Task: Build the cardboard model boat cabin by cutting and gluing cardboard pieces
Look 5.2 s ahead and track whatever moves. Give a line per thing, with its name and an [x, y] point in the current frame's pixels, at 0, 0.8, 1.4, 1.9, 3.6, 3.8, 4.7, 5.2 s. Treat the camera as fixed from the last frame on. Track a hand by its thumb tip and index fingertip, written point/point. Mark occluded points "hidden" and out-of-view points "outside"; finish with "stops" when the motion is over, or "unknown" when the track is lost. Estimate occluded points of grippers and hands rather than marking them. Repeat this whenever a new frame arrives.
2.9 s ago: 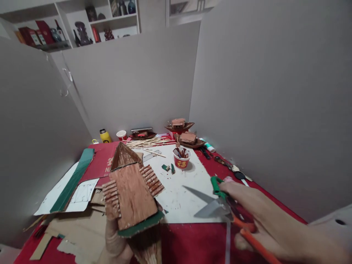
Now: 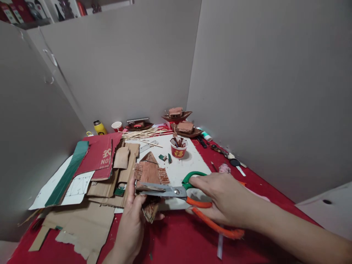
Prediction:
cardboard model boat: hidden [155, 187] [142, 183] [140, 186] [146, 185] [146, 185] [145, 185] [149, 185]
scissors with green and orange handles: [183, 193] [181, 194] [218, 159] [214, 150] [216, 154] stops
right hand: [192, 203]/[199, 197] [191, 204]/[201, 200] [212, 169]/[224, 172] [216, 156]/[225, 158] [161, 201]/[163, 208] [160, 201]/[163, 210] [158, 205]/[166, 206] [157, 200]/[167, 205]

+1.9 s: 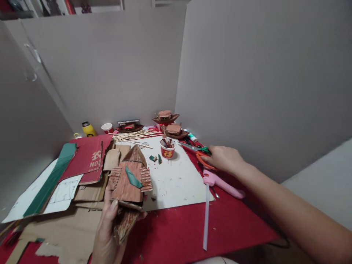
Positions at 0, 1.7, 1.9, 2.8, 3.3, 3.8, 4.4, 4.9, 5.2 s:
cardboard model boat: [131, 188] [136, 186] [137, 186] [136, 186] [140, 186] [136, 185] [146, 184] [143, 180] [134, 180]
right hand: [200, 155]/[208, 157] [151, 200]/[153, 207] [150, 200]/[153, 209] [148, 205]/[156, 204] [147, 200]/[156, 204] [160, 197]/[166, 203] [149, 198]/[151, 203] [162, 193]/[155, 191] [190, 171]/[186, 169]

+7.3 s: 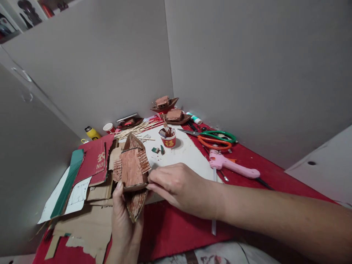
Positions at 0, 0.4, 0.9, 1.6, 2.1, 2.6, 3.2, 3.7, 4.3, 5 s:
cardboard model boat: [133, 174] [133, 175] [139, 173] [147, 175] [149, 177] [153, 186] [146, 186] [140, 186] [142, 177] [140, 178]
left hand: [122, 181]/[122, 169] [123, 180]/[126, 169] [128, 179]/[129, 168] [145, 183]/[132, 165] [149, 184]/[136, 165] [136, 176]/[146, 165] [136, 176]/[143, 167] unknown
right hand: [149, 186]/[153, 190] [153, 190]/[155, 193] [154, 193]/[143, 180] [153, 191]/[135, 152] [156, 190]/[135, 153] [159, 196]/[135, 149] [151, 196]/[136, 180] [153, 187]/[146, 180] [181, 152]/[182, 154] [154, 186]/[158, 191]

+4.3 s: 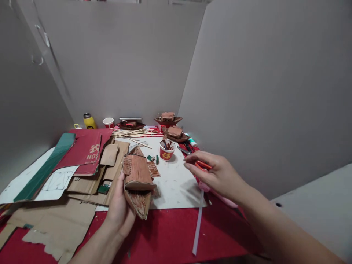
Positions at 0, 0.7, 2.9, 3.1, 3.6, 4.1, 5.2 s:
cardboard model boat: [139, 178] [139, 178] [133, 186] [143, 178] stops
right hand: [187, 164]/[185, 166] [155, 189]/[158, 195] [135, 196]/[136, 198] [157, 177]/[159, 180] [160, 188]/[160, 189] [161, 191]/[163, 197] [160, 189]/[159, 188]

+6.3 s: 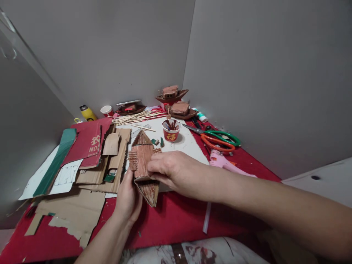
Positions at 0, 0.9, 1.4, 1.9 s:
cardboard model boat: [145, 165] [136, 160] [129, 164] [120, 165]
left hand: [134, 162]/[142, 155] [129, 161]/[133, 151] [115, 163]/[130, 150] [103, 166]/[129, 159]
right hand: [150, 175]/[157, 185] [177, 159]/[179, 160] [224, 148]/[225, 144] [215, 142]/[217, 141]

